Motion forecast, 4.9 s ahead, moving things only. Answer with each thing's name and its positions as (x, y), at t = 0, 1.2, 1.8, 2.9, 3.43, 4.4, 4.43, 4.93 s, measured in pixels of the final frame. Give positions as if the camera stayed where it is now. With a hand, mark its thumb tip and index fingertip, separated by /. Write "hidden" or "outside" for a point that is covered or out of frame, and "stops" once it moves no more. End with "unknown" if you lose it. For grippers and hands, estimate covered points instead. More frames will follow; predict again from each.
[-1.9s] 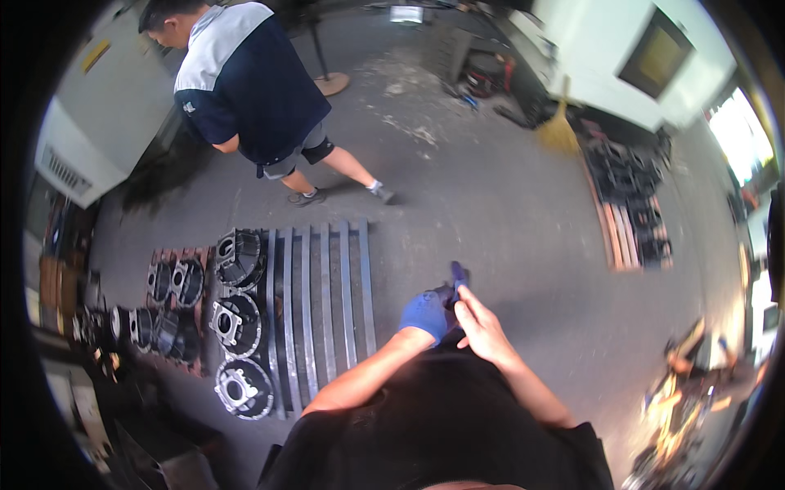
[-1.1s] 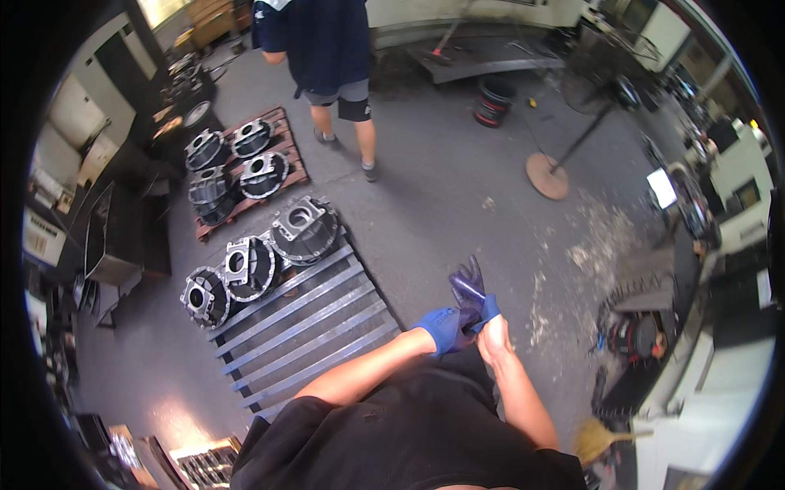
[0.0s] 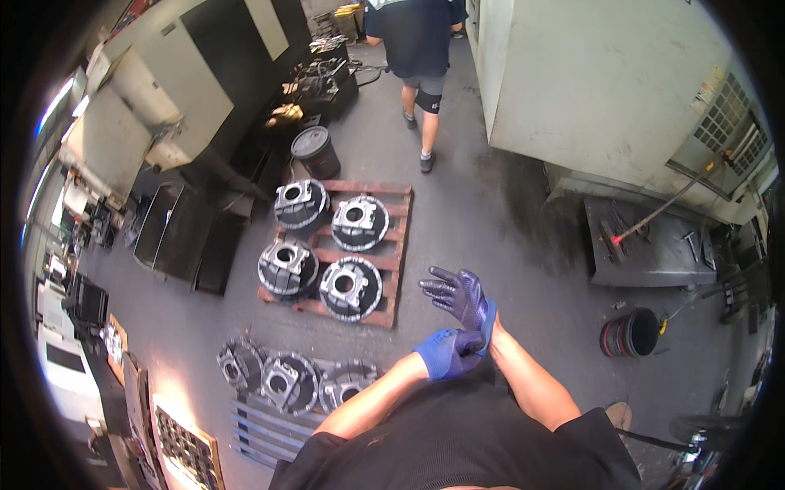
left hand: (475, 359)/(476, 349) (426, 50)/(430, 49) (379, 99)/(380, 101) (391, 48)/(390, 50) (402, 20)/(404, 21) outside stops
right hand: (458, 277)/(433, 272) (441, 53)/(437, 58) (424, 26)/(424, 27) (447, 28)/(447, 30) (441, 15)/(440, 17) outside outside outside

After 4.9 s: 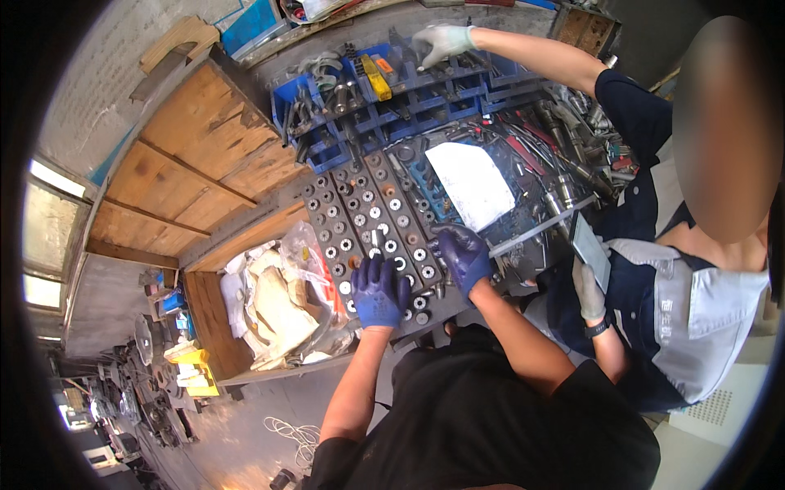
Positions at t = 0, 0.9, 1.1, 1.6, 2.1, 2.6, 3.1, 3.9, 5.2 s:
left hand: (405, 280)/(392, 262) (405, 283)/(394, 265) (404, 283)/(393, 266) (403, 283)/(393, 267) (403, 282)/(394, 268) (401, 281)/(394, 266) (401, 282)/(396, 270) (390, 284)/(386, 272) (436, 299)/(454, 280)
right hand: (440, 237)/(435, 230) (452, 197)/(445, 190) (460, 185)/(453, 179) (457, 177)/(449, 170) (438, 108)/(446, 92) (429, 57)/(430, 57) (421, 64)/(423, 61) (380, 41)/(383, 45) (527, 252)/(519, 231)

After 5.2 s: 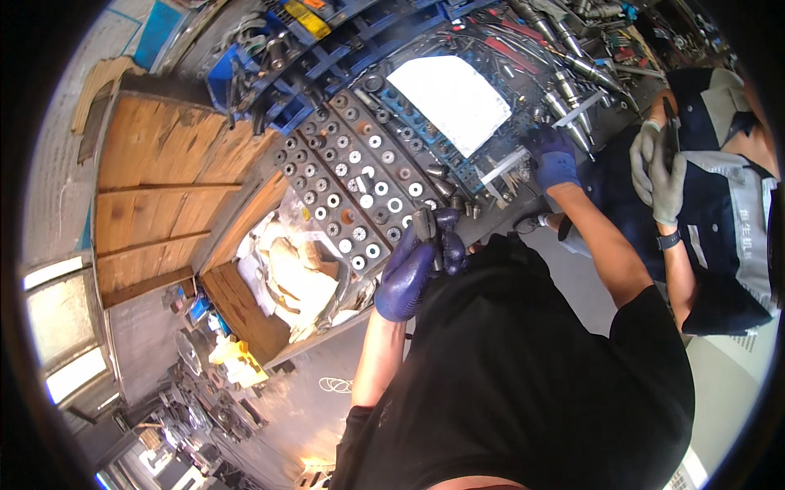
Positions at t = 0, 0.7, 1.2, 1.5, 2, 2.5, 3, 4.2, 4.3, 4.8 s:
steel vernier caliper: (540, 138) (511, 180) (432, 201) (425, 222) (416, 250) (417, 242) (436, 225) (436, 186) (431, 195) (408, 233)
short steel milling cutter: (426, 228) (389, 244) (392, 259) (389, 264) (382, 270) (379, 268) (438, 251) (424, 228) (425, 234) (432, 249)
left hand: (432, 243)/(451, 214) (407, 256)/(403, 221) (404, 265)/(402, 238) (396, 265)/(400, 244) (384, 274)/(391, 251) (386, 275)/(389, 249) (439, 261)/(437, 233) (421, 242)/(412, 216) (431, 247)/(423, 217) (441, 262)/(434, 233)
right hand: (535, 160)/(521, 138) (529, 174)/(506, 145) (477, 222)/(470, 174) (471, 237)/(466, 192) (458, 259)/(448, 214) (456, 251)/(448, 206) (442, 253)/(441, 226) (451, 216)/(452, 209) (448, 221)/(449, 214) (440, 246)/(439, 228)

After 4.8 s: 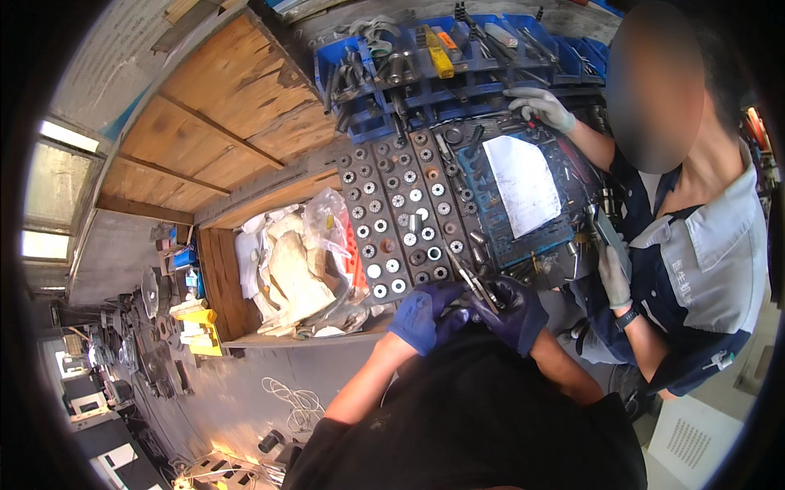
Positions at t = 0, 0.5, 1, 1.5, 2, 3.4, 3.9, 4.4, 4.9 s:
steel vernier caliper: (475, 284) (449, 297) (492, 276) (526, 264) (532, 264) (535, 273) (521, 277) (495, 274) (502, 272)
short steel milling cutter: (459, 303) (451, 281) (442, 259) (433, 235) hidden hidden hidden hidden hidden
long dark steel cutter bar: hidden hidden hidden hidden hidden hidden (398, 204) (386, 300) (416, 300)
left hand: (463, 316)/(465, 289) (454, 320)/(454, 297) (474, 318)/(476, 296) (442, 250)/(441, 250) (342, 61)/(323, 70) (387, 98)/(398, 104) (389, 229)/(385, 225) (366, 283)/(382, 268) (434, 298)/(438, 294)
right hand: (473, 302)/(476, 287) (468, 309)/(467, 288) (478, 304)/(482, 281) (500, 283)/(499, 263) (513, 286)/(512, 272) (515, 294)/(517, 285) (502, 296)/(506, 282) (486, 300)/(499, 267) (499, 304)/(513, 268)

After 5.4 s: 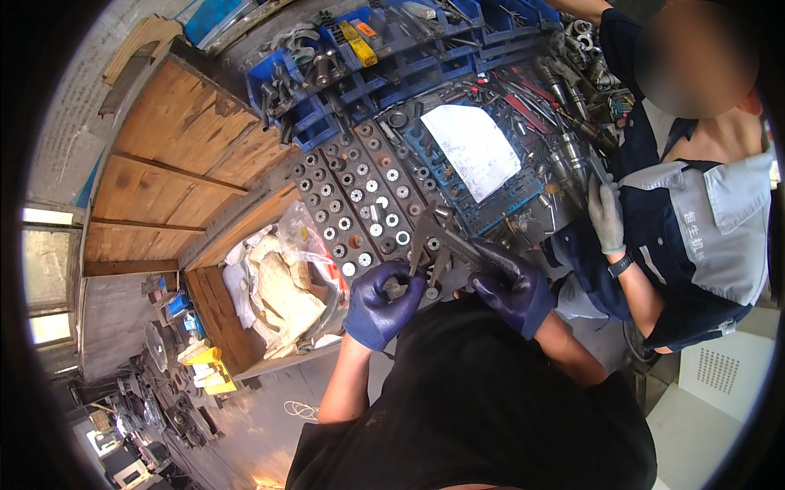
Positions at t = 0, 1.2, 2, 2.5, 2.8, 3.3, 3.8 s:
steel vernier caliper: (459, 245) (448, 256) (450, 259) (447, 260) (443, 256) (482, 239) (509, 240)
left hand: (418, 282)/(414, 275) (422, 286)/(423, 272) (425, 298)/(428, 279) (424, 296)/(430, 281) (423, 293)/(430, 278) (381, 96)/(387, 76) (373, 40)/(382, 32)
right hand: (477, 282)/(479, 241) (469, 289)/(472, 249) (475, 288)/(473, 243) (468, 292)/(470, 246) (470, 287)/(474, 241) (492, 274)/(498, 241) (512, 272)/(520, 244)

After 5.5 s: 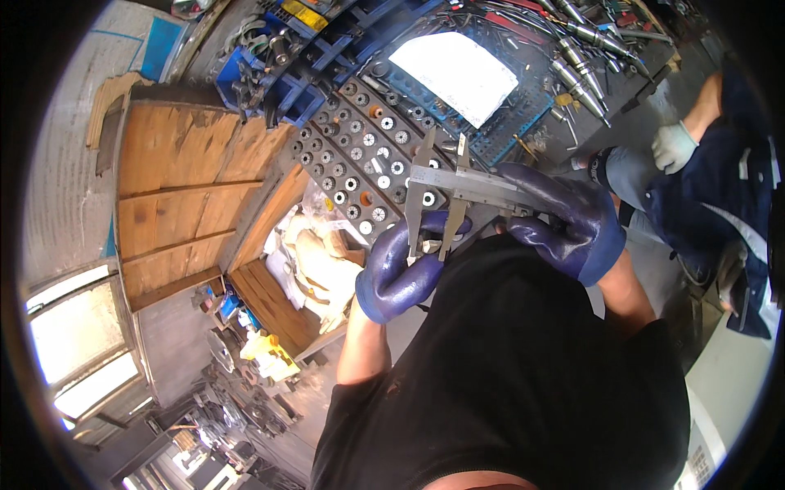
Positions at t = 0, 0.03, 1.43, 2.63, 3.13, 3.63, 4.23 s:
steel vernier caliper: (478, 187) (480, 187) (525, 166) (434, 167) stops
shiny steel milling cutter: (429, 246) (430, 245) (425, 244) (540, 245) (673, 250) (704, 187) (707, 97)
left hand: (429, 262)/(450, 223) (431, 262)/(449, 223) (438, 247)/(458, 240) (545, 258)/(538, 202) (680, 260)/(682, 247) (710, 189)/(706, 182) (711, 121)/(709, 112)
right hand: (518, 229)/(509, 168) (518, 229)/(510, 167) (527, 186)/(524, 178) (543, 243)/(538, 238) (681, 255)/(674, 251) (713, 187)/(704, 183) (714, 91)/(710, 91)

